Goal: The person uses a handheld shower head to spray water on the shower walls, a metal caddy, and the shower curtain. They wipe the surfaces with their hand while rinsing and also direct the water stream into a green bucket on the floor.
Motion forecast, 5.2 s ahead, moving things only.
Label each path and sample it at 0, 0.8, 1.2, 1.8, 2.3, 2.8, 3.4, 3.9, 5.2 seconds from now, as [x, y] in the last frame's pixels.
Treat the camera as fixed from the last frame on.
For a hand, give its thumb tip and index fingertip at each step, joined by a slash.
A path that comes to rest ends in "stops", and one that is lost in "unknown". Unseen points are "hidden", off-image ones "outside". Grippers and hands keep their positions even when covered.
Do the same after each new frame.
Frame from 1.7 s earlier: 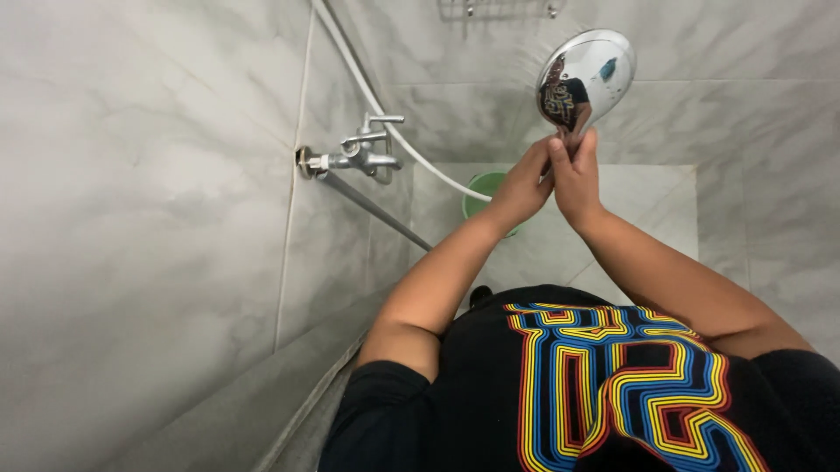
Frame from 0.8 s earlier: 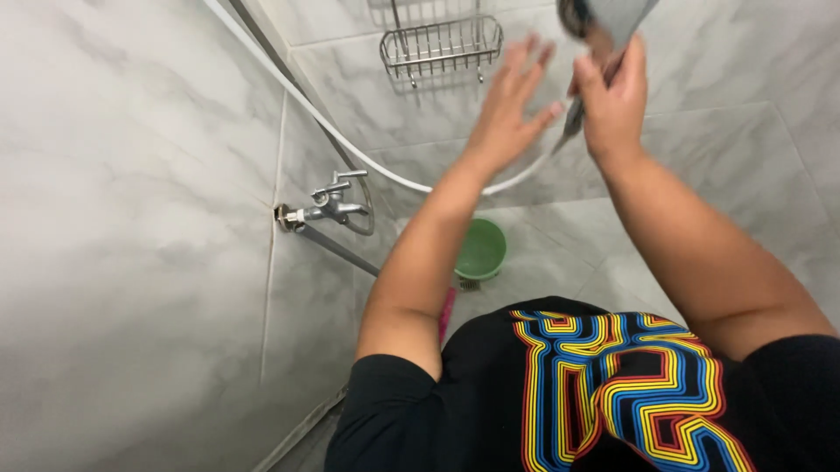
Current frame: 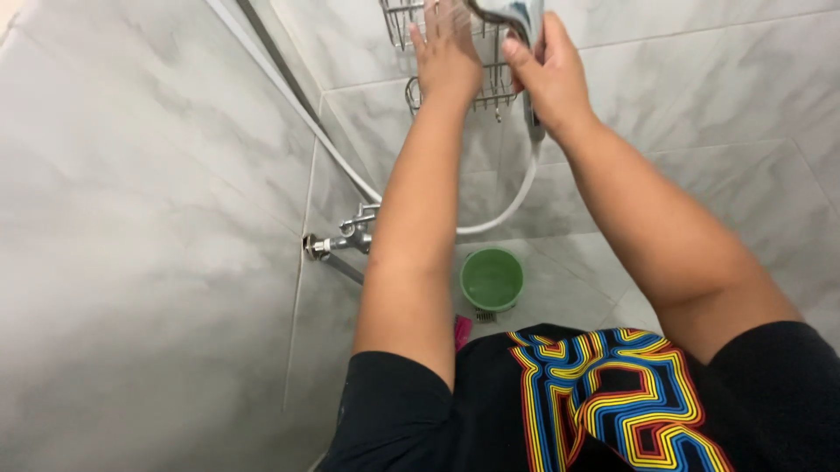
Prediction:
chrome handheld shower head: [520, 20] [538, 12] [506, 32] [561, 44] [612, 11] [555, 14] [514, 48] [565, 57] [505, 116]
left hand: [466, 45]/[455, 2] [457, 57]/outside [471, 54]/outside [443, 58]/outside [444, 56]/outside [445, 59]/outside [450, 60]/outside [444, 77]/[457, 21] [474, 127]/[465, 95]
right hand: [508, 46]/[516, 32] [529, 54]/[540, 53] [515, 79]/[524, 68] [548, 95]/[557, 87] [580, 26]/[595, 23] [541, 58]/[551, 42] [527, 98]/[534, 79] [557, 108]/[562, 103] [498, 157]/[514, 160]

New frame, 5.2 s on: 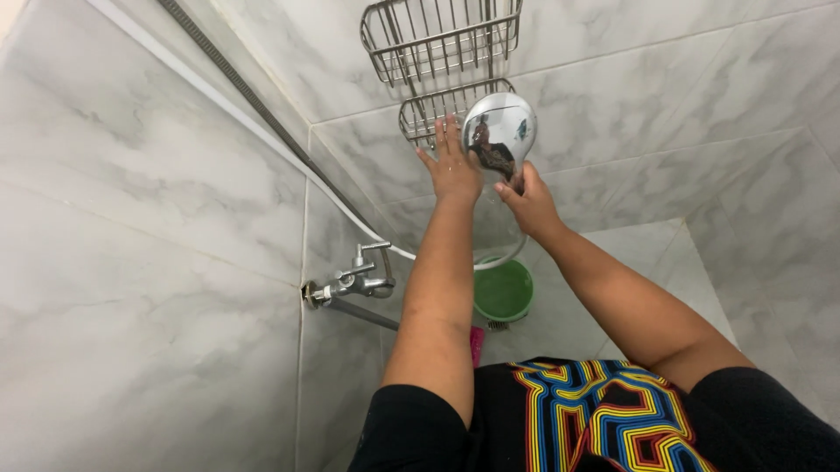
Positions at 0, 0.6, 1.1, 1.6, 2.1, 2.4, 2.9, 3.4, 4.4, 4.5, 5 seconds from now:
chrome handheld shower head: [500, 142] [579, 113] [504, 143] [373, 208] [329, 221] [306, 250] [318, 257] [323, 286] [343, 281] [342, 300] [345, 270]
left hand: [469, 153]/[457, 121] [453, 163]/[458, 122] [454, 207]/[451, 170] [411, 270]/[408, 260] [366, 262]/[350, 255] [336, 299]/[320, 282] [278, 373]/[258, 345] [280, 373]/[263, 340] [273, 379]/[260, 342] stops
right hand: [496, 185]/[513, 186] [549, 160]/[563, 160] [494, 190]/[514, 191] [392, 253]/[419, 252] [356, 266]/[380, 252] [341, 284]/[345, 262] [348, 298]/[369, 288] [356, 311]/[363, 301] [367, 325]/[382, 310] [369, 330]/[386, 315] [375, 308]/[387, 297]

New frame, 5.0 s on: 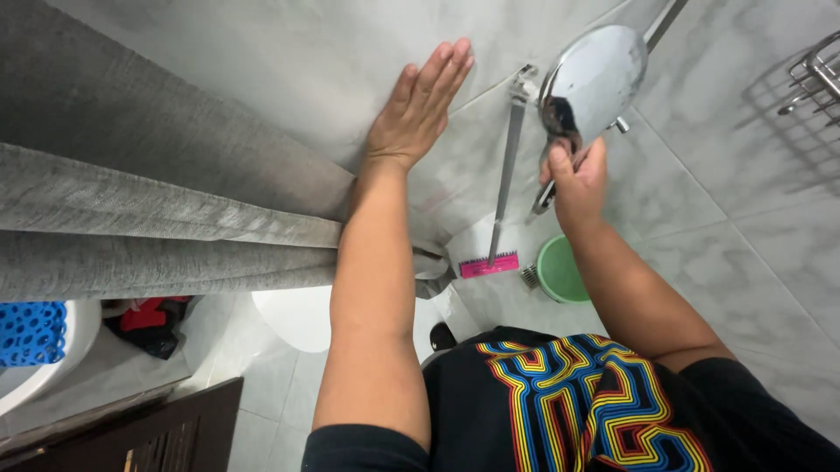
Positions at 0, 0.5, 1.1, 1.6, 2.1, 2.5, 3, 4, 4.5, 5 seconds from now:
chrome handheld shower head: [588, 94] [608, 78] [615, 30] outside outside outside [551, 59] [693, 109] [741, 109] [708, 67]
left hand: [433, 93]/[470, 53] [432, 96]/[471, 55] [431, 95]/[471, 55] [428, 98]/[468, 56] [432, 99]/[466, 57] [427, 95]/[467, 57] [435, 92]/[471, 52] [580, 112]/[589, 69] [611, 101]/[601, 93] [613, 104]/[597, 98]
right hand: [557, 152]/[574, 159] [566, 134]/[582, 147] [587, 80]/[602, 82] outside unknown

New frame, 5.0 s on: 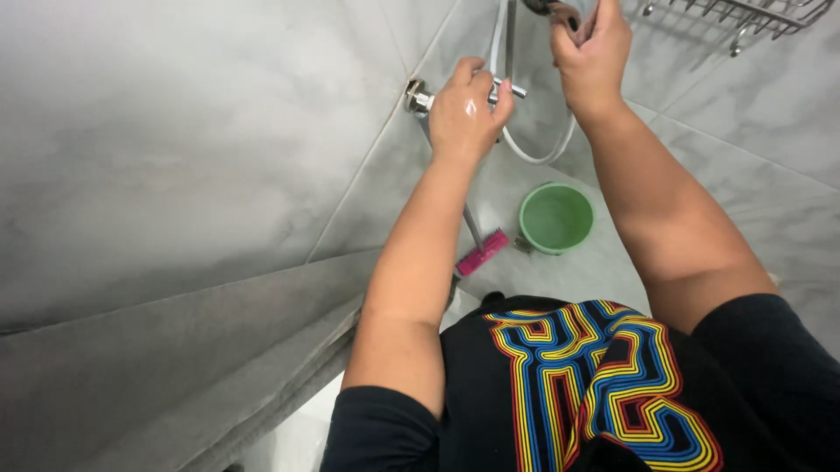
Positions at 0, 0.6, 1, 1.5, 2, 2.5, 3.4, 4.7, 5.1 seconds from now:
chrome handheld shower head: [567, 13] [723, 13] [839, 79] outside outside outside outside outside outside
green plastic bucket: [555, 218] [555, 218] [555, 218] [555, 218] [555, 218] [555, 218] [555, 218] [633, 87] [639, 212]
left hand: [505, 84]/[489, 84] [506, 86]/[492, 87] [563, 104]/[569, 83] [737, 216]/[769, 176] [817, 257]/outside [836, 243]/outside [660, 175]/[629, 172] [592, 161]/[592, 150] [751, 335]/[761, 298]
right hand: [563, 21]/[583, 28] outside/[717, 7] [827, 39]/outside outside outside outside outside outside outside

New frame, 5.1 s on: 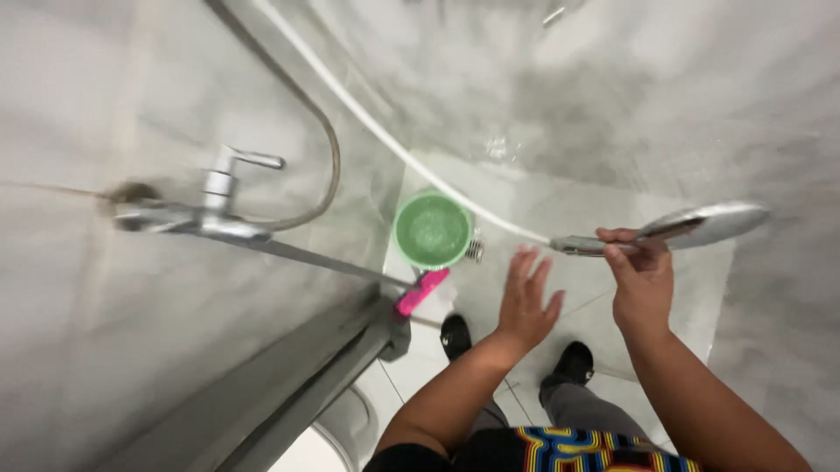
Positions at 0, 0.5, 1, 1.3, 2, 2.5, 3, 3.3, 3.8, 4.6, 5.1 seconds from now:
chrome handheld shower head: [685, 227] [687, 107] [719, 43] outside outside outside outside outside outside outside outside
left hand: [561, 290]/[547, 258] [599, 212]/[596, 176] [620, 175]/[620, 132] [681, 195]/[697, 147] outside [831, 348]/outside outside outside outside outside [795, 470]/outside
right hand: [605, 248]/[616, 243] [623, 195]/[643, 162] [667, 245]/[668, 224] [723, 273]/[731, 252] [837, 373]/outside [791, 454]/[806, 437] outside outside outside outside outside

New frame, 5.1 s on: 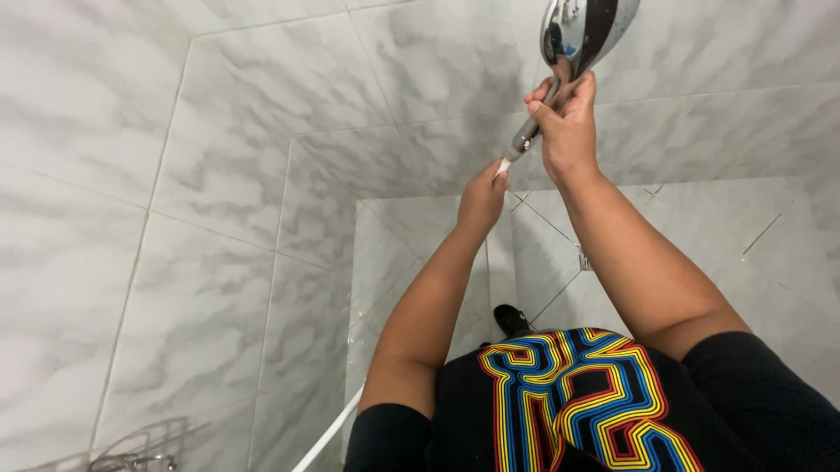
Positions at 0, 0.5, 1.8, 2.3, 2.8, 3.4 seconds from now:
chrome handheld shower head: [581, 39] [619, 82] [676, 162] [523, 103] [325, 97] [225, 206]
left hand: [502, 177]/[506, 163] [528, 202]/[531, 185] [584, 245]/[593, 231] [486, 207]/[483, 186] [368, 206]/[350, 188] [312, 239]/[292, 239]
right hand: [534, 108]/[560, 83] [561, 144]/[591, 133] [615, 197]/[648, 195] [483, 165]/[513, 146] [345, 164]/[337, 137] [276, 233]/[262, 214]

